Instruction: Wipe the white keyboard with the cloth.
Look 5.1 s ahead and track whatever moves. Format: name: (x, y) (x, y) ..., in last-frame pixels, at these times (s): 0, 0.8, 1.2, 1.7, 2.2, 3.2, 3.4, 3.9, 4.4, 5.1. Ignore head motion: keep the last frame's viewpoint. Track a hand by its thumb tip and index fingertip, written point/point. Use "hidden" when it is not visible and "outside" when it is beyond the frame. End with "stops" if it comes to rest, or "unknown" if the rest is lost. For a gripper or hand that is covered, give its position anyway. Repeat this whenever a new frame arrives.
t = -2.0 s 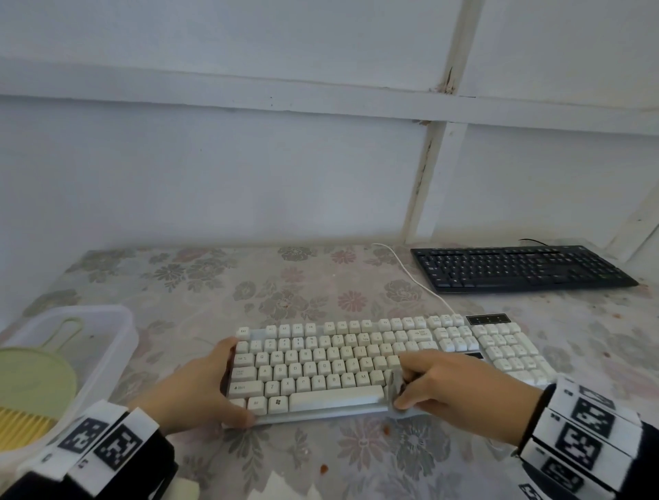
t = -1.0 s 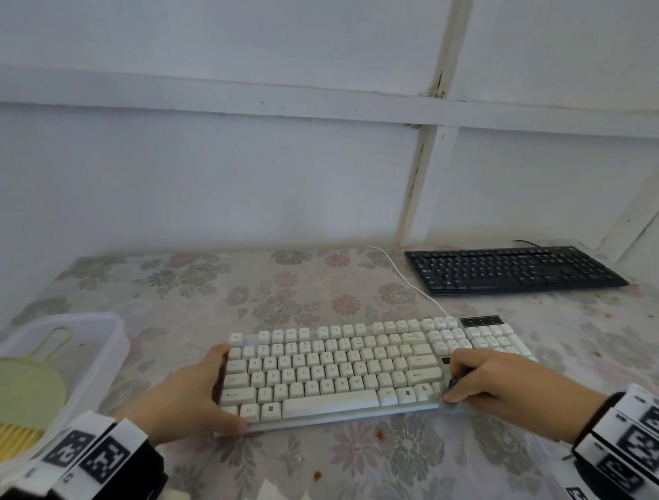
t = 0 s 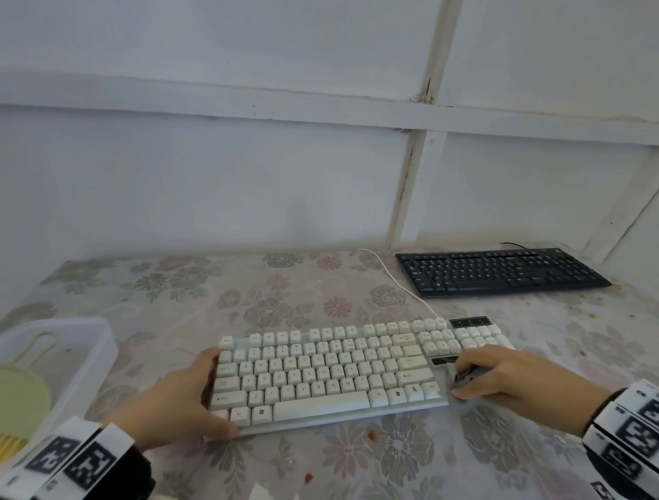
grey cloth: (462, 386) (475, 387) (499, 377) (505, 370) (550, 371) hidden hidden (241, 422) (390, 404) (533, 384)
left hand: (238, 445)/(237, 350) (238, 442)/(236, 350) (240, 441)/(237, 350) (240, 449)/(237, 353) (241, 449)/(236, 350) (232, 456)/(217, 340) (250, 454)/(223, 339) (242, 452)/(226, 338) (251, 429)/(230, 340) (252, 433)/(238, 342)
right hand: (464, 392)/(456, 405) (479, 393)/(467, 402) (500, 384)/(483, 391) (516, 376)/(498, 386) (551, 371)/(545, 389) (223, 425)/(209, 423) (241, 420)/(234, 424) (266, 430)/(258, 424) (438, 486)/(393, 453) (525, 384)/(519, 413)

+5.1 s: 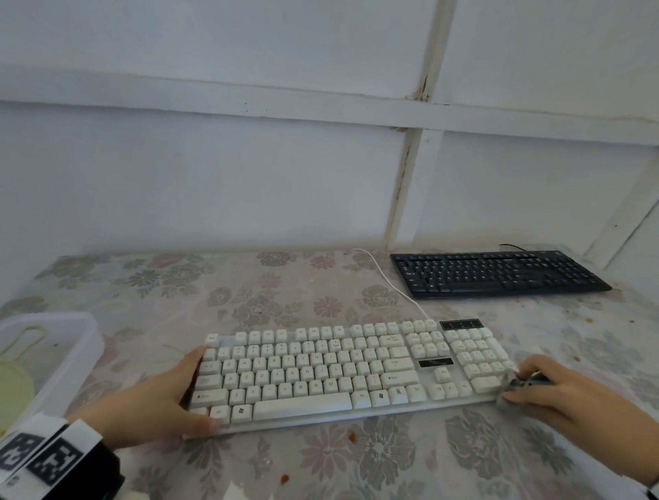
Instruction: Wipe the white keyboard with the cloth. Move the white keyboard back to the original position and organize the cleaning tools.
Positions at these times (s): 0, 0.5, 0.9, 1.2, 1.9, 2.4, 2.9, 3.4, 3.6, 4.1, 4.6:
grey cloth: (517, 390) (539, 404) (372, 373) (107, 359) outside outside (29, 371) stops
left hand: (228, 432)/(223, 340) (230, 424)/(214, 338) (157, 402)/(186, 307) outside/(41, 298) outside outside (111, 357)/(131, 286) (230, 417)/(230, 340) (234, 435)/(224, 339) (247, 411)/(211, 332) (240, 417)/(224, 344)
right hand: (510, 390)/(505, 419) (508, 373)/(496, 377) (360, 335)/(337, 335) (125, 337)/(117, 303) (18, 378)/(27, 348) (35, 371)/(55, 350) (227, 335)/(246, 297) (415, 367)/(426, 327) (452, 397)/(464, 333) (481, 396)/(478, 348) (471, 392)/(480, 337)

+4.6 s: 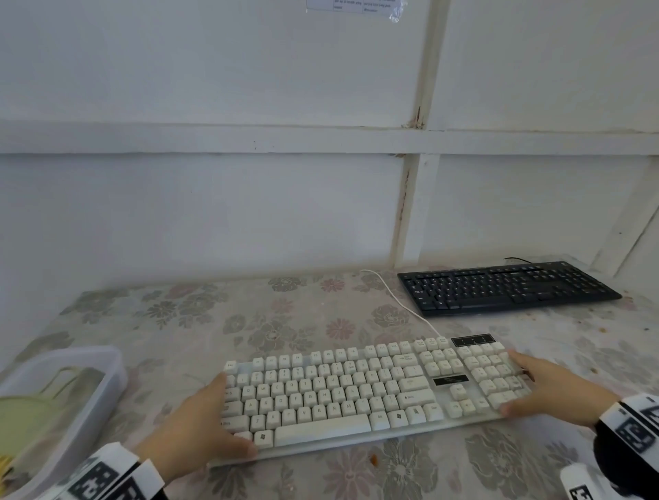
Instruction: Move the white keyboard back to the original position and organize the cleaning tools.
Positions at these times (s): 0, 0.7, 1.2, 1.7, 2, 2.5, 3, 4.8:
white keyboard: (375, 394) (356, 390) (302, 369) (293, 339) (294, 325) (296, 304) (298, 301) (259, 302)
grey cloth: (57, 423) (57, 423) (57, 423) (57, 423) hidden hidden hidden (26, 433)
left hand: (262, 443)/(243, 371) (240, 450)/(230, 373) (198, 419)/(183, 362) (194, 383)/(180, 348) (198, 363)/(179, 333) (212, 333)/(196, 315) (216, 327)/(197, 311) unknown
right hand: (489, 409)/(493, 352) (469, 408)/(473, 355) (415, 380)/(416, 345) (391, 350)/(399, 320) (387, 337)/(397, 318) (382, 313)/(396, 303) (380, 310)/(397, 300) outside/(76, 376)

